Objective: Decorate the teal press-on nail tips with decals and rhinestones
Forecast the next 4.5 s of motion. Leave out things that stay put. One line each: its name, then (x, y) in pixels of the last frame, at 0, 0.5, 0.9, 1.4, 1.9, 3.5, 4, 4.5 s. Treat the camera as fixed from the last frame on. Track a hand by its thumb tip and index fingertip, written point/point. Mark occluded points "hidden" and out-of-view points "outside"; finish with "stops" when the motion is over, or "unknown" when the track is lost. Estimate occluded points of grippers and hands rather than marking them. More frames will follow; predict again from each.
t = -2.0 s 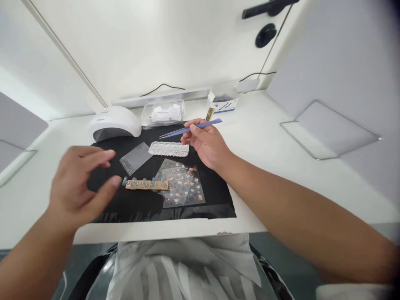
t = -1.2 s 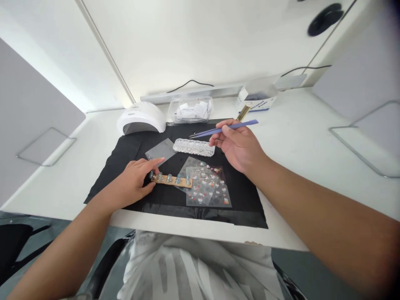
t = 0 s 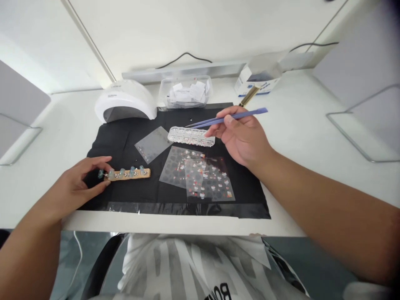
purple tweezers: (227, 118) (233, 116) (236, 113) (233, 114) (232, 115) (231, 115) (229, 119) (226, 119)
clear sheet with many cartoon decals: (181, 167) (181, 167) (188, 167) (188, 171) (190, 172) (147, 190) (106, 103) (110, 114)
left hand: (110, 177)/(112, 158) (144, 200)/(162, 183) (181, 189)/(190, 150) (185, 194)/(192, 158) (186, 193)/(196, 163) (128, 191)/(136, 187) (94, 110)/(97, 101) (106, 122)/(109, 112)
right hand: (226, 114)/(221, 117) (226, 108)/(225, 112) (233, 103)/(225, 111) (225, 108)/(223, 115) (223, 110)/(223, 114) (224, 109)/(222, 112) (222, 116)/(219, 118) (218, 120)/(218, 118)

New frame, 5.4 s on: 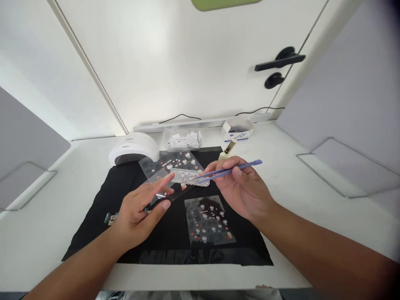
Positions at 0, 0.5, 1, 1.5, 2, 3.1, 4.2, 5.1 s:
purple tweezers: (226, 171) (214, 184) (210, 192) (211, 189) (212, 187) (213, 189) (213, 192) (216, 187)
clear sheet with many cartoon decals: (172, 172) (173, 186) (177, 189) (176, 188) (177, 187) (178, 187) (181, 195) (186, 190)
left hand: (166, 201)/(170, 175) (161, 204)/(171, 189) (163, 208)/(169, 196) (164, 209)/(159, 180) (168, 214)/(166, 186) (169, 215)/(170, 190) (162, 207)/(166, 190) (157, 198)/(149, 175)
right hand: (234, 167)/(228, 168) (219, 180)/(214, 181) (215, 188)/(208, 188) (216, 187)/(209, 187) (216, 185)/(209, 185) (212, 189)/(207, 186) (215, 193)/(208, 191) (216, 188)/(210, 187)

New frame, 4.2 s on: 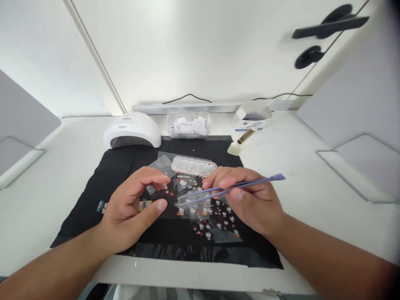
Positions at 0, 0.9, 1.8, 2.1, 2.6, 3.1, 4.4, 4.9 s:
purple tweezers: (231, 189) (235, 183) (238, 165) (236, 167) stops
clear sheet with many cartoon decals: (184, 187) (190, 182) (200, 176) stops
left hand: (162, 201)/(168, 181) (156, 190)/(148, 162) (181, 231)/(194, 225) (190, 245)/(197, 243) (190, 243)/(199, 239) (190, 248)/(200, 243) (194, 246)/(208, 239) (194, 247)/(209, 237)
right hand: (233, 190)/(225, 187) (233, 184)/(226, 182) (227, 161)/(223, 162) (226, 163)/(222, 163) (225, 165)/(221, 166) stops

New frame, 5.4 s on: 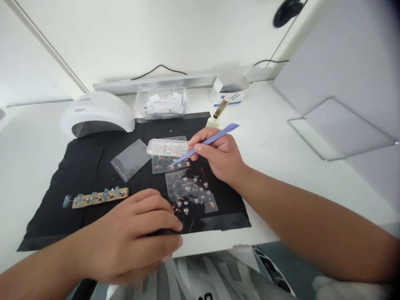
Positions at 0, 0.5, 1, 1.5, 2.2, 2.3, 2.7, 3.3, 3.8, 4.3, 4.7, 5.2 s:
purple tweezers: (204, 145) (203, 142) (202, 141) (206, 139) (214, 142) (207, 153) (208, 152) (197, 167) (199, 164) (200, 163) (202, 168) (201, 169)
nearly empty clear decal sheet: (131, 160) (131, 160) (136, 155) (135, 155) (136, 149) (141, 151) (141, 157) (147, 165) (146, 166) (150, 165) stops
left hand: (165, 247)/(181, 245) (112, 157)/(114, 144) (137, 167)/(131, 138) (133, 157)/(130, 149) (126, 152)/(115, 150) (132, 160)/(122, 158) (145, 192)/(140, 165) (153, 197)/(154, 174) (146, 197)/(150, 181) (149, 197)/(153, 179) (152, 200)/(157, 186) (151, 202)/(152, 185)
right hand: (192, 145)/(191, 146) (194, 140)/(191, 142) (192, 140)/(190, 140) (195, 136)/(192, 138) (215, 133)/(208, 136) (214, 141)/(205, 146) (219, 141)/(212, 144) (200, 164)/(193, 167) (203, 158)/(195, 162) (202, 161)/(191, 163) (203, 166)/(191, 169) (203, 164)/(189, 170)

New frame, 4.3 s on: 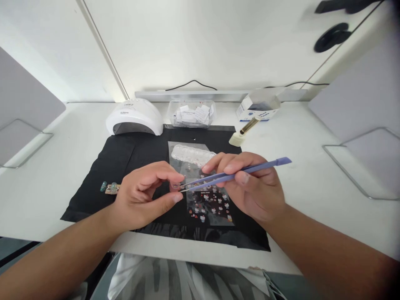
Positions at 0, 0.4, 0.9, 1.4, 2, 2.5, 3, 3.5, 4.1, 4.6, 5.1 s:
purple tweezers: (236, 174) (240, 179) (239, 179) (241, 175) (230, 174) (227, 175) (231, 177) (234, 174) (235, 172) (234, 176) (231, 181)
nearly empty clear decal sheet: (189, 167) (191, 166) (192, 166) (197, 165) (185, 177) (191, 174) (190, 166) (186, 170) (187, 163) (186, 154) (183, 159)
left hand: (179, 195)/(189, 180) (182, 198)/(193, 187) (182, 201)/(190, 185) (188, 202)/(194, 188) (191, 211)/(194, 195) (188, 211)/(192, 185) (184, 204)/(191, 185) (180, 199)/(187, 185) (173, 188)/(167, 172) (179, 187)/(180, 167) (193, 199)/(189, 177)
right hand: (237, 172)/(228, 173) (238, 177)/(230, 178) (240, 175)/(229, 178) (243, 174)/(232, 176) (236, 170)/(227, 171) (237, 169)/(227, 171) (241, 170)/(231, 174) (248, 167)/(235, 171) (244, 169)/(233, 172) (246, 172)/(234, 173) (243, 182)/(228, 181)

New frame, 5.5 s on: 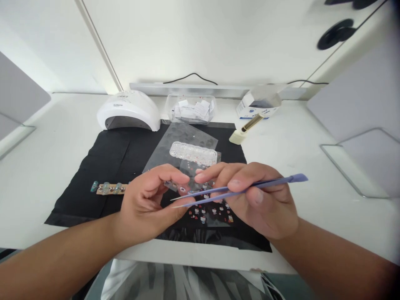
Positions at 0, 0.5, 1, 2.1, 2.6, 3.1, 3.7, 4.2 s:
purple tweezers: (239, 189) (270, 188) (275, 188) (265, 185) (265, 185) (268, 184) (266, 183) (261, 186)
nearly empty clear decal sheet: (179, 158) (186, 164) (186, 167) (182, 165) stops
left hand: (192, 201)/(194, 182) (188, 204)/(198, 187) (188, 202)/(198, 188) (187, 214)/(194, 204) (187, 214)/(193, 206) (191, 217)/(199, 209) (190, 219)/(202, 211) (191, 221)/(201, 214)
right hand: (255, 190)/(236, 192) (276, 186)/(251, 192) (280, 188)/(255, 195) (285, 182)/(263, 198) (280, 180)/(260, 199) (287, 179)/(268, 199) (280, 180)/(277, 203) (279, 182)/(272, 203)

